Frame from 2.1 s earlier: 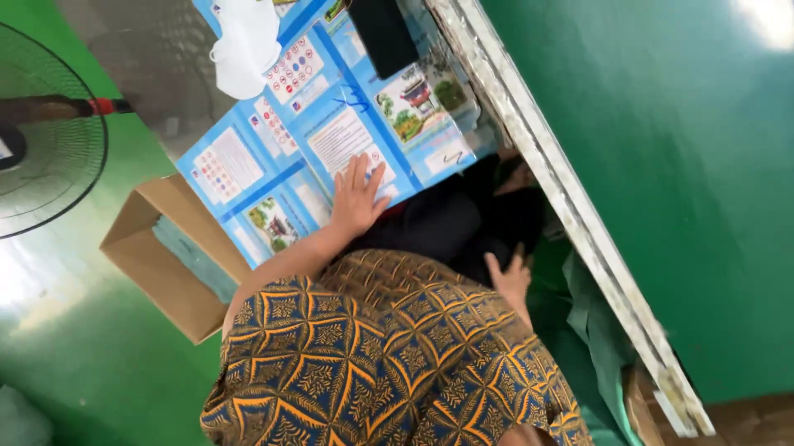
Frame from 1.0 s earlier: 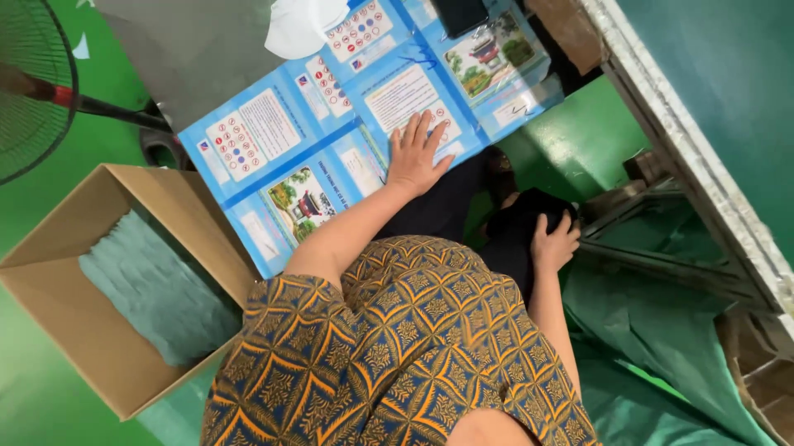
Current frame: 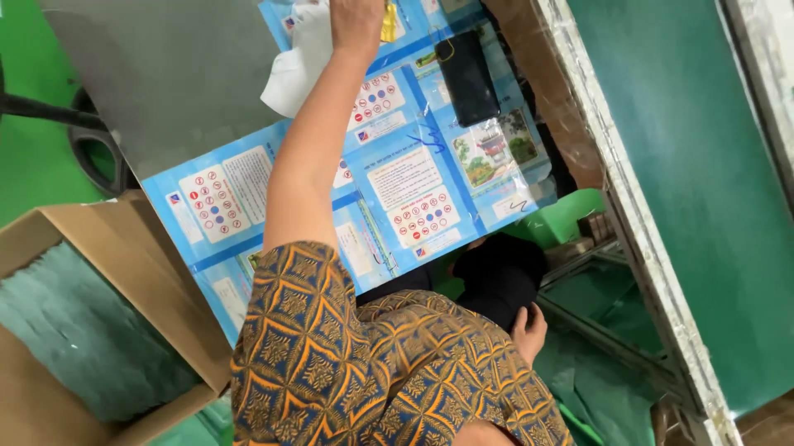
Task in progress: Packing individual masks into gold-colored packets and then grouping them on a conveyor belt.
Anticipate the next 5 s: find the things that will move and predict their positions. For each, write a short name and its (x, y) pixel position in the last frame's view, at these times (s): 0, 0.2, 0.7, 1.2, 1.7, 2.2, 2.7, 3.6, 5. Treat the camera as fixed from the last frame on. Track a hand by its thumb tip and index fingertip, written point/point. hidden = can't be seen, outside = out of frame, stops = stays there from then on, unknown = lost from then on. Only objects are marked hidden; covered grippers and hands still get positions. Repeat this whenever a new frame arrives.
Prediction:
gold foil snack packet: (385, 56) (400, 72) (466, 298) (472, 289) (472, 301) (472, 288) (467, 277) (482, 290) (456, 272)
right hand: (525, 309)/(536, 304) (518, 302)/(529, 292) (474, 294)/(477, 266) (487, 287)/(482, 285) (480, 289)/(475, 287) (474, 289)/(475, 287) (473, 282)/(474, 278) (497, 256)/(490, 259) (468, 278)/(472, 276)

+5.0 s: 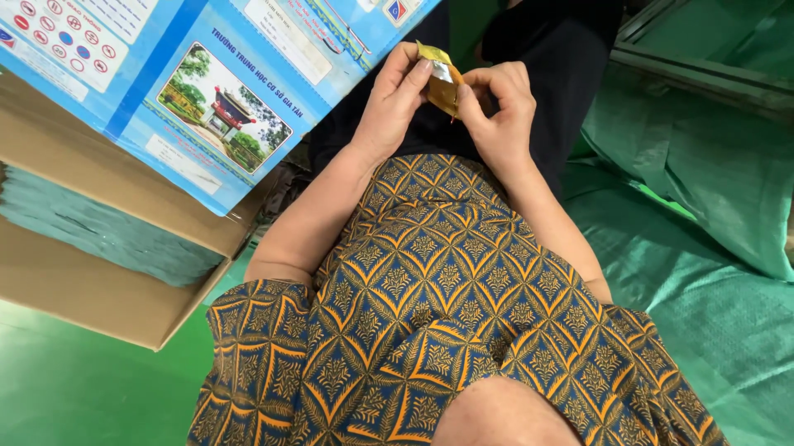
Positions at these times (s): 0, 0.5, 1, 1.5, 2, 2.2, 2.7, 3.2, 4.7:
gold foil snack packet: (440, 79) (450, 67) (455, 74) (449, 73) (440, 75) (431, 78) (445, 80) (465, 78) (473, 95)
left hand: (426, 63)/(436, 63) (442, 82)/(443, 61) (440, 86)/(447, 69) (433, 78)/(449, 79) (417, 71)/(440, 70) (413, 71)/(437, 75) (428, 80)/(445, 70) (446, 92)/(458, 73) (455, 100)/(470, 73)
right hand: (460, 89)/(465, 84) (471, 81)/(476, 80) (467, 89)/(474, 78) (455, 95)/(457, 93) (530, 201)/(531, 206) (645, 435)/(600, 429) (534, 72)/(551, 36) (475, 96)/(483, 81) (460, 94)/(476, 78)

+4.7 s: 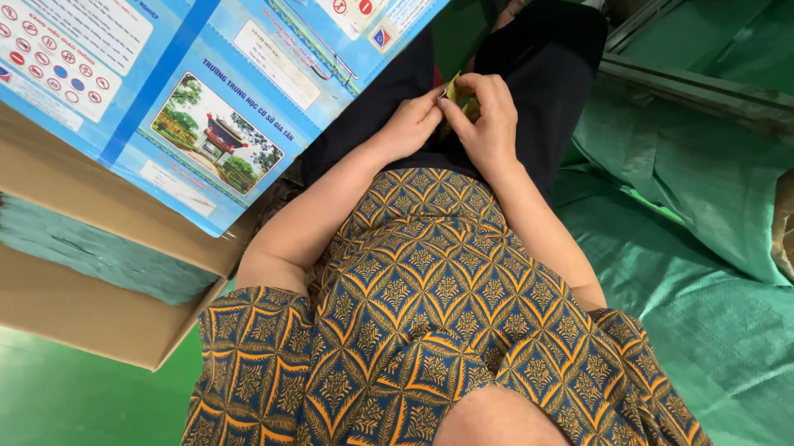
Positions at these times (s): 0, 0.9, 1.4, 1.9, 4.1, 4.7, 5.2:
gold foil snack packet: (459, 98) (447, 105) (442, 108) (453, 93) outside outside outside
left hand: (443, 104)/(456, 77) (433, 95)/(431, 94) (443, 86)/(436, 88) (439, 89)/(437, 82) unknown
right hand: (446, 98)/(461, 81) (439, 103)/(438, 98) (452, 70)/(455, 73) (463, 64)/(465, 69) outside outside outside

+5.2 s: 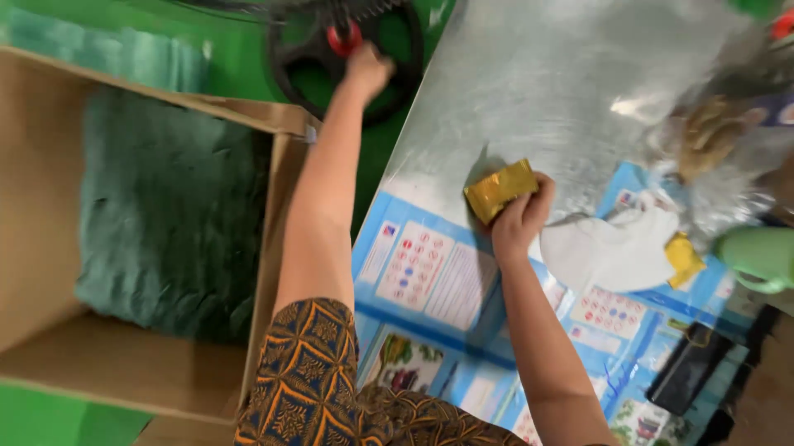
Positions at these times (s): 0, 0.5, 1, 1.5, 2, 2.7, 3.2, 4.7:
gold foil snack packet: (501, 190) (513, 436) outside outside (471, 445) outside hidden hidden
left hand: (380, 55)/(361, 40) (456, 339)/(461, 327) outside outside (464, 436)/(466, 432) outside (441, 423)/(444, 415) (444, 410)/(446, 403)
right hand: (528, 190)/(527, 176) (536, 441)/(538, 429) outside outside outside outside (480, 445)/(476, 441) (464, 426)/(461, 420)

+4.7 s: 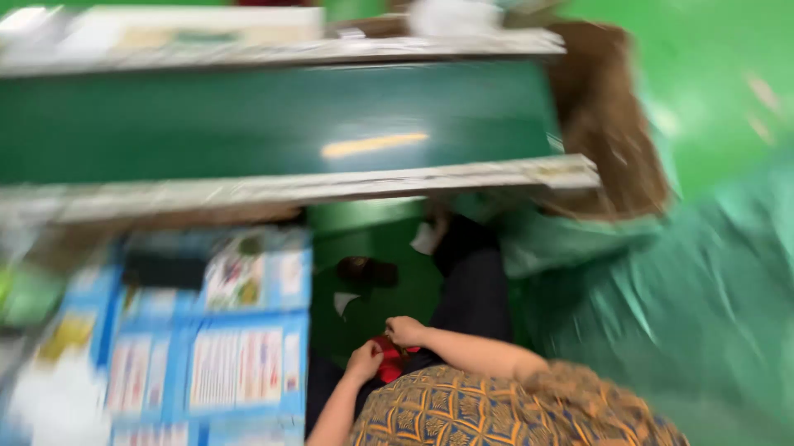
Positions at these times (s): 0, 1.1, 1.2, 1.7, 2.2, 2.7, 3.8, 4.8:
left hand: (386, 355)/(383, 352) (369, 326)/(363, 322) (371, 328)/(362, 320) (369, 330)/(360, 322) (368, 329)/(365, 330) (368, 330)/(365, 330) (366, 321)/(359, 316) (359, 310)/(366, 305)
right hand: (385, 328)/(388, 326) (364, 316)/(365, 315) (361, 318)/(363, 318) (365, 326)/(367, 325) (371, 329)/(371, 328) (369, 331)/(372, 326) (361, 315)/(364, 311) (364, 316)/(367, 310)

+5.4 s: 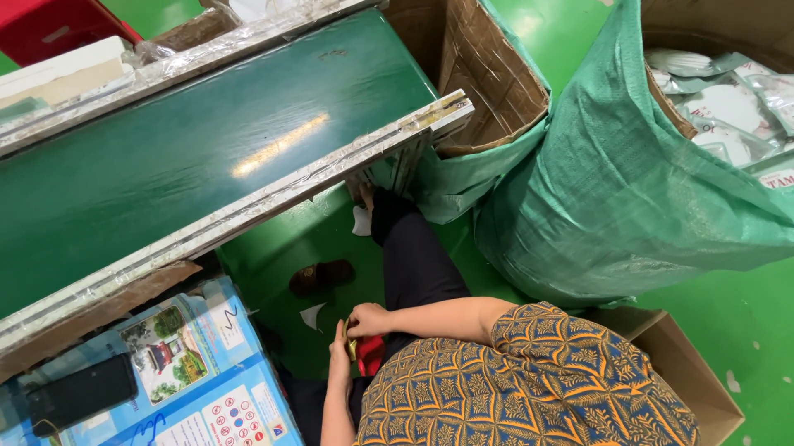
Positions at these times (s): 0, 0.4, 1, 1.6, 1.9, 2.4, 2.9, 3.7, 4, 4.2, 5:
gold foil snack packet: (351, 343) (353, 334) (351, 325) (358, 332) (351, 313) (356, 315) (349, 320) (351, 314) (352, 319) (349, 319) (353, 302)
left hand: (340, 332)/(344, 319) (343, 333)/(344, 316) (349, 333)/(339, 319) (351, 336)/(351, 333) (345, 321)/(345, 318) (356, 310)/(354, 307) (352, 308)/(359, 304) (348, 313)/(344, 313) (346, 304)/(355, 307) (350, 306)/(354, 306) (352, 321)/(347, 317)
right hand: (350, 336)/(354, 329) (351, 330)/(355, 325) (337, 248)/(336, 244) (550, 440)/outside (338, 293)/(324, 273) (349, 335)/(352, 327) (346, 326)/(345, 322) (350, 322)/(353, 316) (345, 324)/(344, 317) (351, 325)/(343, 320) (354, 307)/(356, 304)

